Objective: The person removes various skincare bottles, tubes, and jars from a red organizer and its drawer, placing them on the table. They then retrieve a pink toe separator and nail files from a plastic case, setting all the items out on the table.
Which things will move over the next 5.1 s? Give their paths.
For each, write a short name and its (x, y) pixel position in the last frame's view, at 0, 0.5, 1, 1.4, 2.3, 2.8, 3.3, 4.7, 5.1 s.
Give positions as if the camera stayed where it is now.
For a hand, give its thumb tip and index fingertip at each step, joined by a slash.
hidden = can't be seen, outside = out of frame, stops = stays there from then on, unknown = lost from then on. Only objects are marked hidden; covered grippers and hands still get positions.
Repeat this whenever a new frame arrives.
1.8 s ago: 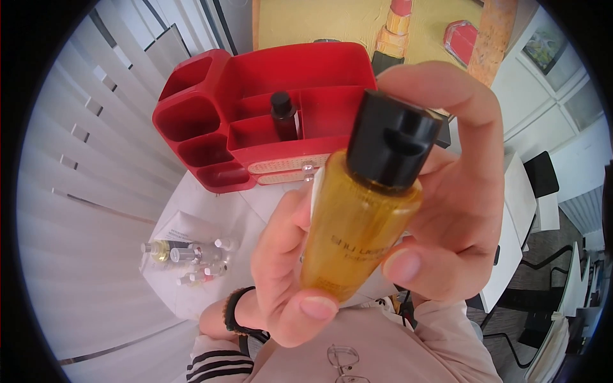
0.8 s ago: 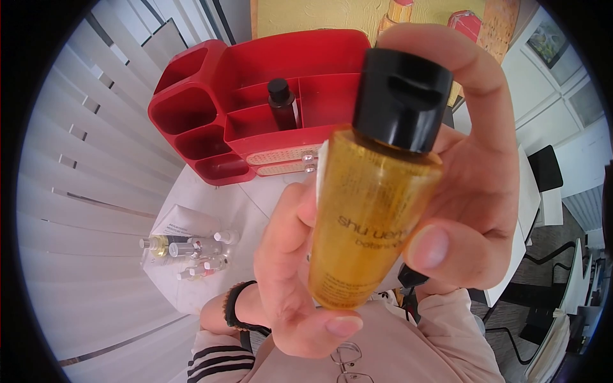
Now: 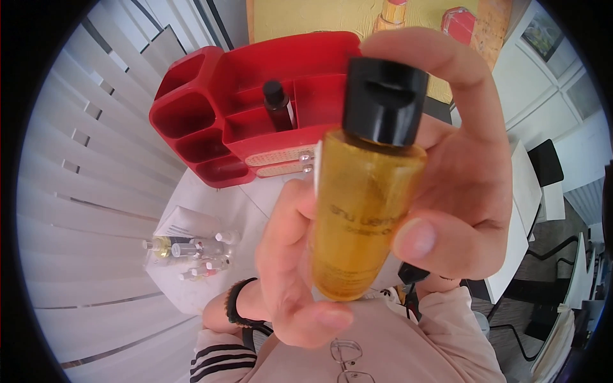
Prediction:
yellow cleansing oil bottle with black cap: (369, 180) (512, 226) (442, 229) (438, 223) hidden hidden (458, 228) stops
brown bottle with black cap and white label: (278, 105) (278, 105) (275, 107) (329, 207) (433, 278) (439, 286) (434, 285) (420, 231) (419, 264)
left hand: (342, 316)/(349, 201) (294, 121)/(258, 80) (289, 107)/(268, 87) (359, 238)/(263, 66) (455, 305)/(410, 200) (410, 322)/(430, 203) (428, 304)/(421, 213) (375, 303)/(371, 223) (410, 300)/(414, 234)
right hand: (428, 250)/(404, 26) (524, 243)/(538, 185) (444, 241)/(452, 222) (433, 235)/(443, 218) (409, 352)/(446, 210) (416, 358)/(443, 194) (439, 342)/(440, 190) (412, 281)/(447, 161) (416, 322)/(442, 174)

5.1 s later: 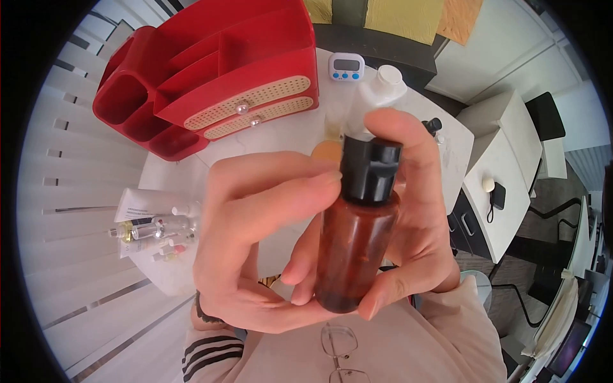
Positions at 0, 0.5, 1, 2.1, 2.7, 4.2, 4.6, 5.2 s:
brown bottle with black cap and white label: (356, 228) (364, 235) (367, 245) (359, 240) (362, 243) (443, 164) stops
left hand: (359, 280)/(324, 179) (367, 291)/(334, 183) (366, 309)/(333, 206) (364, 310)/(335, 210) (366, 311)/(343, 215) (199, 156)/(198, 157) (231, 149)/(241, 140) (236, 141)/(251, 124)
right hand: (358, 319)/(384, 85) (368, 329)/(390, 96) (365, 333)/(385, 105) (364, 322)/(365, 102) (367, 325)/(377, 109) (480, 196)/(485, 170) (244, 229)/(230, 214) (217, 146)/(211, 116)

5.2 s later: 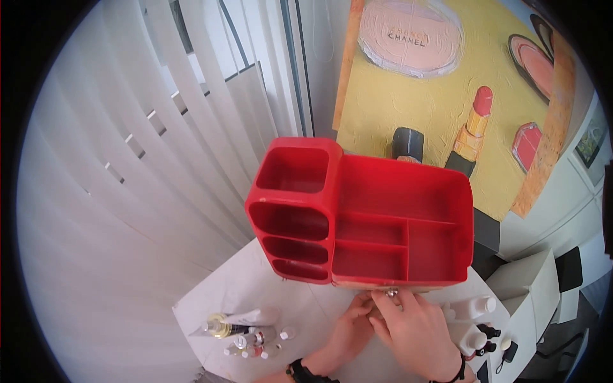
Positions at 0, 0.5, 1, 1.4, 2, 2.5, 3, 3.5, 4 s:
red drawer with woven front and pearl knob: (391, 286) (391, 286) (391, 286) (388, 289) (385, 302) (386, 299) (383, 291) stops
round powder jar with black lid: hidden hidden hidden (353, 295) (353, 295) (353, 295) (355, 305) stops
left hand: (370, 306)/(379, 291) (368, 302)/(382, 290) (362, 303)/(379, 296) (352, 300)/(375, 296) (350, 309)/(371, 307) (376, 368)/(376, 356) (362, 333)/(357, 315) (369, 328)/(351, 311) (363, 335)/(352, 310)
right hand: (377, 322)/(379, 295) (386, 315)/(391, 295) (382, 315)/(390, 303) (382, 324)/(391, 318) (393, 362)/(388, 349) (391, 352)/(390, 338) (400, 347)/(396, 343) (400, 349)/(396, 348) (400, 348)/(401, 349)

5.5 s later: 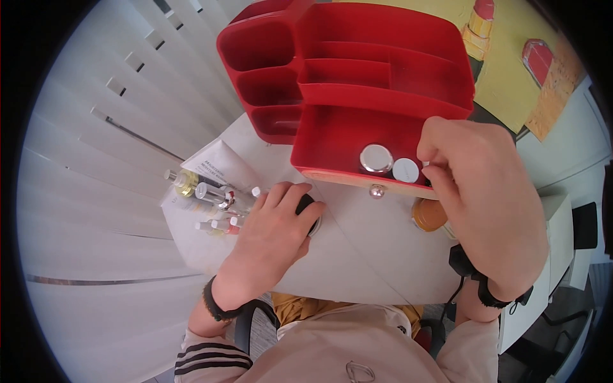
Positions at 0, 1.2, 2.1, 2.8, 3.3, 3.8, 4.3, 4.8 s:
round powder jar with black lid: (303, 213) hidden (280, 207) stops
dark cream jar with silver lid: (376, 160) (367, 155) (368, 164) (370, 214) (372, 207) (372, 209) (373, 208) (356, 212)
small blue cream jar with silver lid: (405, 170) hidden hidden hidden hidden hidden hidden (398, 144)
left hand: (299, 238)/(321, 207) (391, 167)/(387, 147) (374, 202)/(383, 127) (331, 279)/(392, 148) (321, 211)/(408, 155) (302, 226)/(399, 156) (299, 232)/(397, 152) (313, 218)/(360, 145)
right hand: (444, 166)/(443, 161) (399, 177)/(405, 160) (396, 169)/(398, 159) (385, 177)/(389, 143) (390, 180)/(388, 137) (390, 179)/(384, 131) (391, 176)/(385, 128) (407, 159)/(394, 118)

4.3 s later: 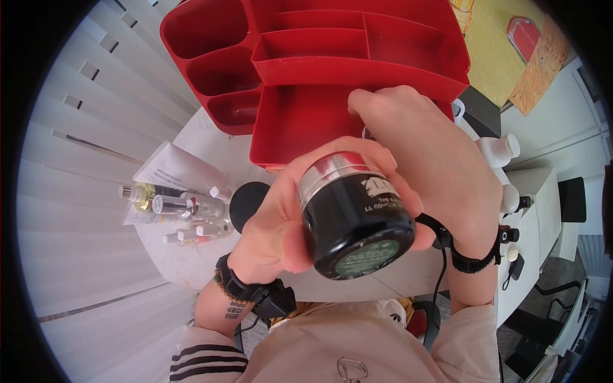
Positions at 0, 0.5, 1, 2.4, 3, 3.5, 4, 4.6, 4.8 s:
dark cream jar with silver lid: (355, 215) (321, 234) (288, 160) (279, 196) (279, 213) (295, 225) (424, 299) (448, 264) (452, 257)
small blue cream jar with silver lid: hidden (379, 126) (387, 190) (446, 212) (418, 272) (467, 281) (447, 314) (457, 267) (459, 262)
left hand: (258, 275)/(383, 142) (274, 256)/(332, 145) (296, 237)/(275, 78) (184, 259)/(334, 125) (181, 284)/(328, 100) (204, 278)/(341, 131) (407, 321)/(432, 282) (434, 275)/(451, 253) (438, 270)/(453, 247)
right hand: (374, 166)/(363, 108) (394, 147)/(375, 96) (409, 224)/(365, 138) (424, 279)/(443, 57) (412, 326)/(367, 207) (439, 333)/(447, 217) (438, 326)/(453, 298) (450, 273)/(465, 259) (451, 269)/(468, 256)

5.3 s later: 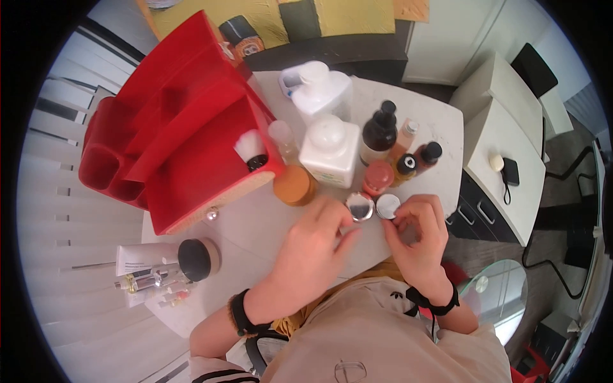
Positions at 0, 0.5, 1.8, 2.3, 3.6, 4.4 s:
short pink-bristled brush with black handle: (252, 150) (249, 142) (302, 211) (322, 270) (401, 265) (396, 266)
left hand: (352, 230)/(342, 223) (260, 168)/(246, 153) (297, 257)/(261, 231) (324, 266)/(311, 224) (166, 239)/(294, 160) (191, 301)/(285, 180)
right hand: (389, 221)/(400, 213) (409, 227)/(402, 227) (403, 228)/(396, 231) (403, 228)/(396, 230) (401, 277)/(399, 238) (381, 289)/(385, 244)

